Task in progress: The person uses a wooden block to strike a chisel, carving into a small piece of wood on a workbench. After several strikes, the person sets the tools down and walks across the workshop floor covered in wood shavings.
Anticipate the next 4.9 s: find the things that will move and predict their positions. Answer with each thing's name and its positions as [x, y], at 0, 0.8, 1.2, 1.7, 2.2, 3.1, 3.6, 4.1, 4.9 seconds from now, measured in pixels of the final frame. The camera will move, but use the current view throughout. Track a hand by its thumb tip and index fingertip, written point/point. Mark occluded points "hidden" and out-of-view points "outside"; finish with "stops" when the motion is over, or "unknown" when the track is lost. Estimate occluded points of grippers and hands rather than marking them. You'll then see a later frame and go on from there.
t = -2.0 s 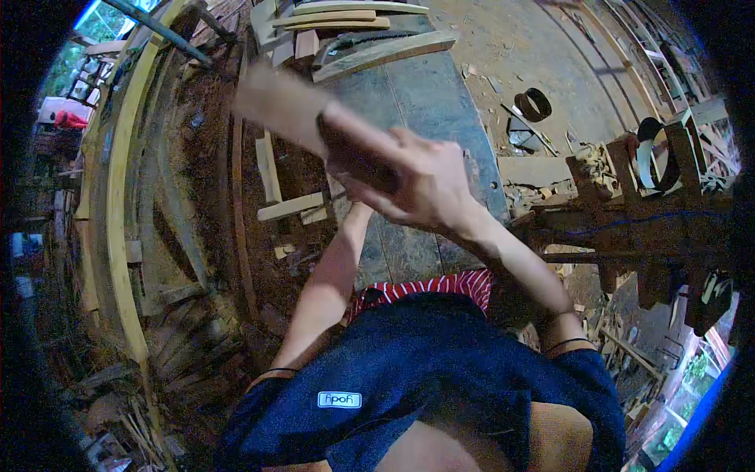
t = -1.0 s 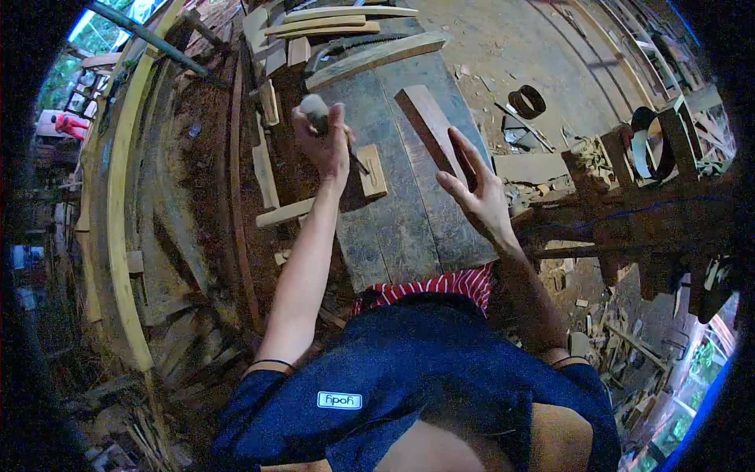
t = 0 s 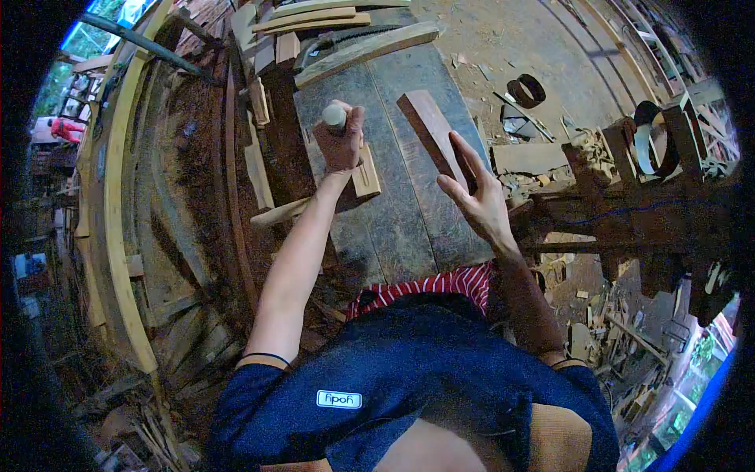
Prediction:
long reddish-brown wooden block: [436, 138] [429, 140] [381, 69] [366, 86] [464, 130] [450, 131] [424, 119] [362, 72] [413, 103]
chisel with pale wooden handle: [341, 130] [345, 126] [356, 123] [356, 123] [323, 119] [333, 124] [328, 126] [341, 125] [304, 116]
left hand: [356, 105]/[351, 117] [364, 106]/[355, 118] [372, 113]/[361, 115] [371, 111]/[365, 114] [333, 93]/[334, 104] [347, 102]/[346, 114] [343, 101]/[342, 114] [361, 109]/[352, 114] [317, 93]/[316, 103]
right hand: [441, 179]/[455, 134] [434, 181]/[450, 133] [389, 144]/[404, 67] [378, 145]/[390, 80] [462, 173]/[485, 130] [448, 173]/[471, 129] [425, 167]/[447, 117] [378, 145]/[393, 62] [416, 150]/[434, 99]

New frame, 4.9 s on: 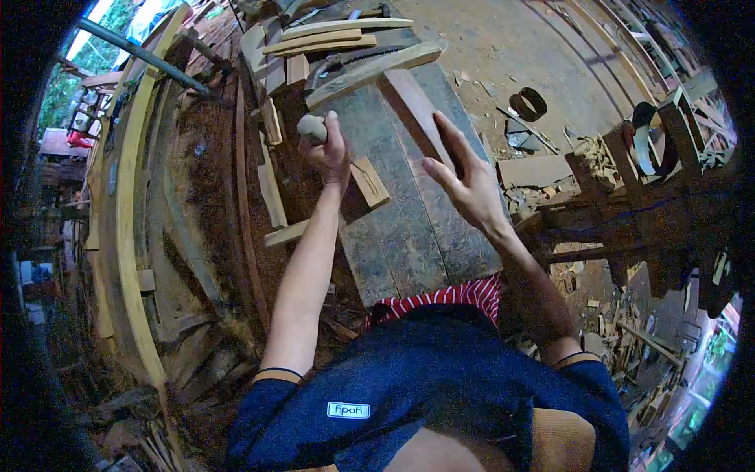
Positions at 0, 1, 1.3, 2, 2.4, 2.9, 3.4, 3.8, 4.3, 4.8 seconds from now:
long reddish-brown wooden block: [421, 120] [357, 91] [336, 94] [433, 140] [430, 144] [394, 104] [321, 99] [367, 103] [424, 139] [371, 103]
chisel with pale wooden handle: [319, 135] [352, 147] [349, 145] [340, 142] [347, 144] [350, 145] [343, 140] [337, 136] [345, 147] [348, 145]
left hand: [330, 112]/[329, 123] [367, 138]/[360, 141] [371, 142]/[365, 146] [354, 123]/[351, 133] [363, 128]/[359, 136] [365, 127]/[361, 137] [375, 143]/[365, 143] [356, 119]/[350, 127] [359, 130]/[356, 134] [366, 130]/[365, 139]
right hand: [425, 164]/[440, 115] [386, 163]/[395, 87] [364, 159]/[365, 86] [441, 182]/[453, 134] [439, 186]/[452, 138] [410, 153]/[419, 101] [359, 162]/[347, 101] [386, 155]/[393, 99] [433, 182]/[444, 138] [395, 166]/[402, 99]

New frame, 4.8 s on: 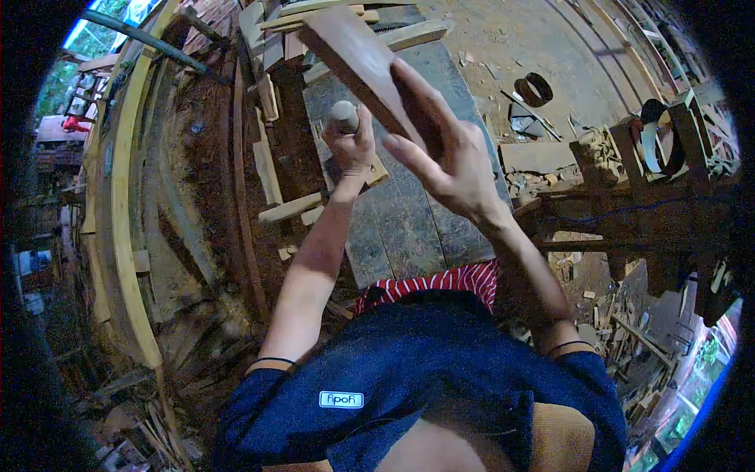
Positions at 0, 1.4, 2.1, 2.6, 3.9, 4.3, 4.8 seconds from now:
long reddish-brown wooden block: [369, 77] [420, 114] [338, 111] [413, 101] [332, 74] [378, 94] [398, 115]
chisel with pale wooden handle: [346, 122] [341, 128] [329, 122] [322, 118] [352, 127] [317, 115] [335, 123]
left hand: [364, 106]/[363, 116] [357, 112]/[354, 117] [374, 125]/[369, 125] [339, 103]/[332, 107] [377, 128]/[358, 122] [341, 102]/[340, 110] [354, 109]/[349, 116]
right hand: [393, 144]/[403, 74] [427, 156]/[442, 106] [372, 160]/[363, 102] [420, 148]/[436, 93] [355, 148]/[354, 77] [393, 143]/[406, 88] [409, 160]/[422, 113]

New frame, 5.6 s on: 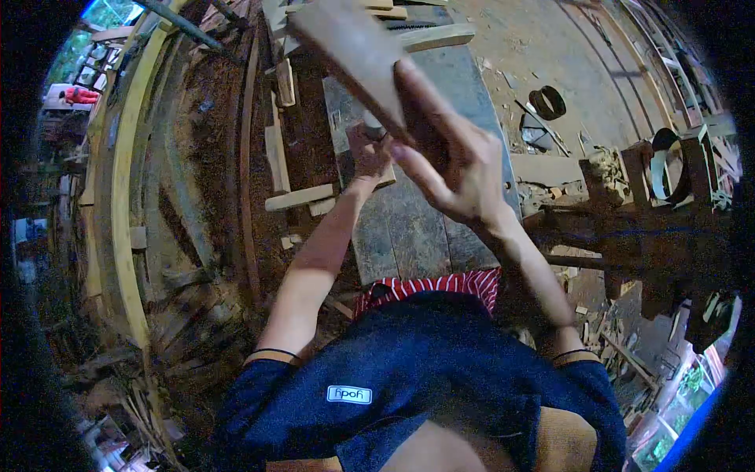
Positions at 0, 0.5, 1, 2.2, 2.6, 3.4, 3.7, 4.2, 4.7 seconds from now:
long reddish-brown wooden block: [368, 74] [436, 98] [429, 108] [392, 82] [463, 131] [468, 142] [462, 141] [441, 138] [407, 124]
chisel with pale wooden handle: [374, 129] [344, 111] [355, 118] [350, 113] [314, 121] [317, 135] [317, 136] [334, 135] [315, 138]
left hand: [400, 125]/[383, 126] [362, 85]/[355, 94] [377, 110]/[371, 118] [363, 104]/[355, 106] [305, 102]/[294, 106] [299, 107]/[285, 111] [297, 109]/[282, 121] [332, 115]/[323, 119] [298, 121]/[300, 123]
right hand: [399, 145]/[410, 65] [443, 147]/[458, 99] [438, 156]/[453, 104] [402, 143]/[419, 79] [461, 169]/[483, 125] [469, 181]/[489, 140] [465, 179]/[484, 140] [447, 180]/[463, 138] [419, 175]/[433, 125]

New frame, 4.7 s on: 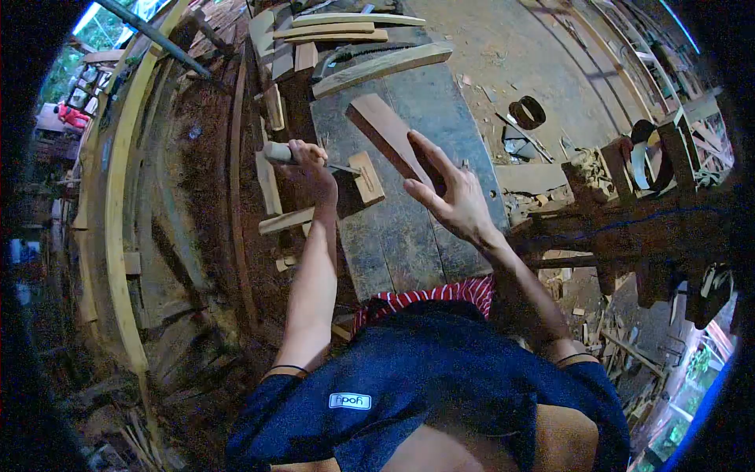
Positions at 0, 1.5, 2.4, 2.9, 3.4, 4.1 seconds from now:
long reddish-brown wooden block: [394, 139] [396, 129] [416, 156] [402, 152] [347, 116] [295, 172]
chisel with pale wooden handle: [307, 158] [310, 159] [316, 167] [311, 171] [321, 169] hidden
left hand: [291, 141]/[292, 144] [312, 153]/[312, 148] [318, 161]/[307, 155] [309, 162]/[298, 161] [324, 162]/[326, 158] [339, 165]/[330, 156]
right hand: [408, 186]/[418, 138] [404, 172]/[414, 122] [425, 193]/[436, 149] [413, 191]/[422, 144] [369, 174]/[376, 112] [333, 207]/[302, 152]

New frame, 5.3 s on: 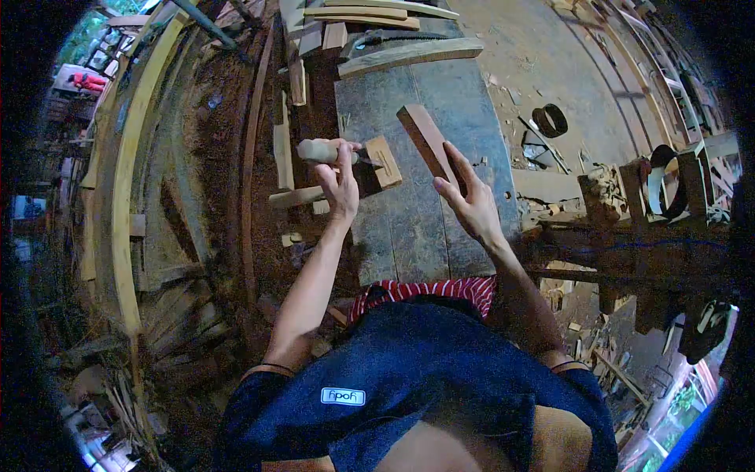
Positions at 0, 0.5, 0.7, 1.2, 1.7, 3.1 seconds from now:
long reddish-brown wooden block: [431, 149] [408, 123] [333, 99] [313, 134] [426, 137] [345, 116]
chisel with pale wooden handle: [335, 152] [342, 156] [343, 150] [326, 153] [308, 157] hidden
left hand: [342, 145]/[337, 145] [353, 148]/[356, 151] [358, 152]/[356, 151] [376, 149]/[375, 145] [303, 148]/[297, 147] [348, 164]/[360, 158]
right hand: [436, 181]/[449, 141] [415, 170]/[430, 119] [375, 174]/[373, 102] [358, 190]/[334, 123] [430, 173]/[442, 134] [376, 172]/[379, 117]

